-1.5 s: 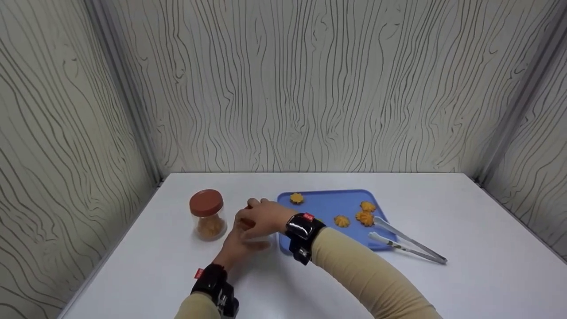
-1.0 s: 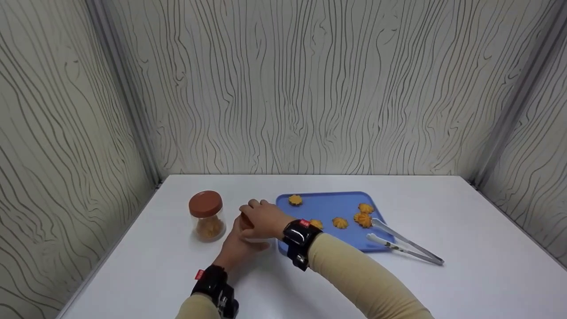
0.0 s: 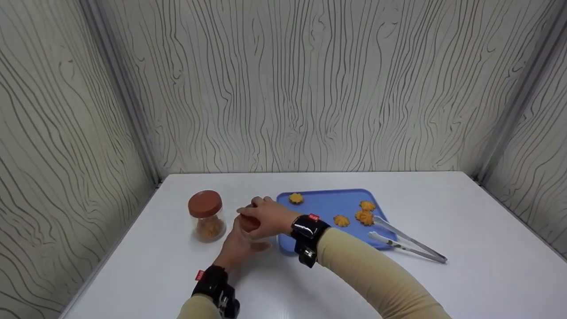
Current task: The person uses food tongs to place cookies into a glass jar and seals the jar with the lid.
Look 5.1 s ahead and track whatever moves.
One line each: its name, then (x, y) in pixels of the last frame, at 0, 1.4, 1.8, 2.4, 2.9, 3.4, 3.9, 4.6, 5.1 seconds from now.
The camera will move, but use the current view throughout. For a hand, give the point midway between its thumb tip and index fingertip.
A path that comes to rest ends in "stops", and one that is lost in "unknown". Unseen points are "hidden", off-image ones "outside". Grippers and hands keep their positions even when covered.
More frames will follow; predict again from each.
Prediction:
red-brown jar lid: (252, 215) (302, 201) (309, 201) (323, 203) (336, 199) (352, 198) (363, 198) (387, 201) (396, 202)
right hand: (249, 230) (300, 211) (307, 210) (323, 210) (335, 207) (352, 206) (361, 206) (385, 208) (395, 209)

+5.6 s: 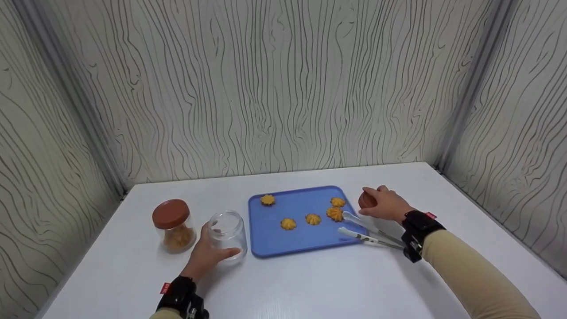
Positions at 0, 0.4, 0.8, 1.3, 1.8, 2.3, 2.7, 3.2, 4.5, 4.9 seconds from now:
red-brown jar lid: (369, 201) (372, 206) (375, 213) (377, 217) stops
metal food tongs: (373, 233) (373, 233) (373, 233) (373, 233) (373, 233) (373, 234) (374, 234) (374, 223) (359, 221) (359, 219)
right hand: (368, 208) (370, 212) (374, 219) (377, 219) (369, 233) (374, 242) (378, 243) (378, 236) (367, 236) (367, 234)

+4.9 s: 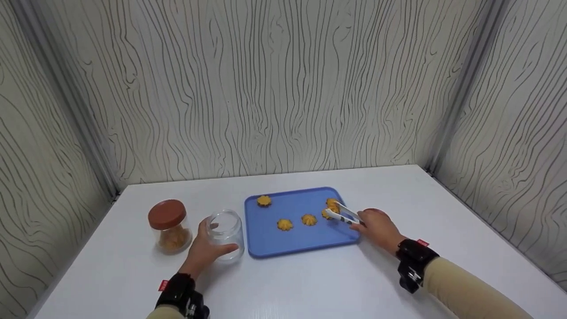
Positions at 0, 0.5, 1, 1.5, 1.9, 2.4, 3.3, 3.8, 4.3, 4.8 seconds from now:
metal food tongs: (354, 220) (346, 219) (339, 218) (329, 216) (322, 216) (313, 216) (300, 215) (289, 214) (281, 214) (271, 216)
flower-shaped cookie: (332, 209) (324, 206) (316, 205) (305, 203) (298, 203) (290, 203) (275, 203) (263, 202) (257, 203) (246, 206)
right hand: (362, 234) (353, 233) (345, 232) (334, 231) (327, 230) (317, 229) (303, 228) (293, 226) (286, 229) (276, 229)

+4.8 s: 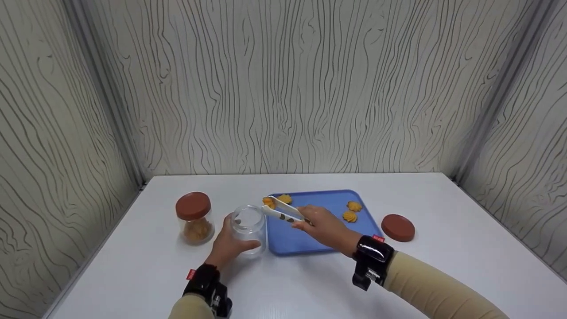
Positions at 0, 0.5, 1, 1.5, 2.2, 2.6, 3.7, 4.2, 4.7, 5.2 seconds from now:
metal food tongs: (294, 214) (288, 216) (278, 218) (273, 219) (278, 220) (298, 219) (312, 221) (314, 225) (316, 227) (318, 229)
flower-shaped cookie: (268, 203) (263, 204) (254, 207) (249, 209) (248, 239) stops
right hand: (298, 228) (293, 230) (285, 233) (280, 233) (284, 232) (302, 231) (317, 234) (318, 238) (322, 240) (325, 239)

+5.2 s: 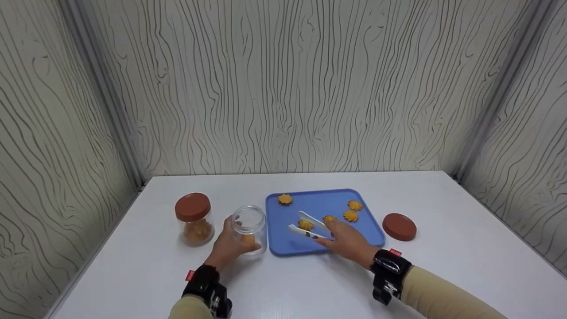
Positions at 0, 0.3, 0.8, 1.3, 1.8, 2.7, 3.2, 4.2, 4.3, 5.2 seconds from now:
metal food tongs: (319, 229) (320, 227) (324, 228) (325, 228) (324, 228) (325, 226) (324, 224) (314, 210) (312, 211) (300, 205)
flower-shaped cookie: (306, 224) (306, 224) (306, 224) (306, 224) (306, 223) (308, 222) (307, 217) (293, 200) (292, 201) (278, 196)
right hand: (326, 239) (327, 241) (332, 243) (334, 244) (333, 244) (334, 243) (332, 237) (321, 223) (321, 223) (306, 219)

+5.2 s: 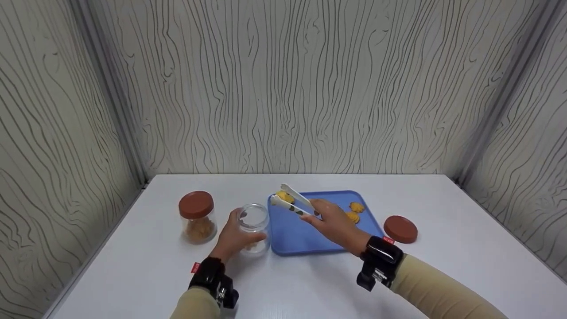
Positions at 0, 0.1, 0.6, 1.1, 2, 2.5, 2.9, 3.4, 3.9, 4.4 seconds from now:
metal food tongs: (302, 205) (300, 204) (289, 207) (281, 211) (279, 215) (283, 216) (287, 216) (299, 215) (307, 215) (308, 216)
flower-shaped cookie: (281, 196) (278, 196) (267, 199) (260, 204) (258, 208) (257, 247) stops
right hand: (308, 219) (306, 219) (295, 220) (288, 225) (286, 229) (288, 228) (293, 228) (304, 229) (313, 230) (314, 230)

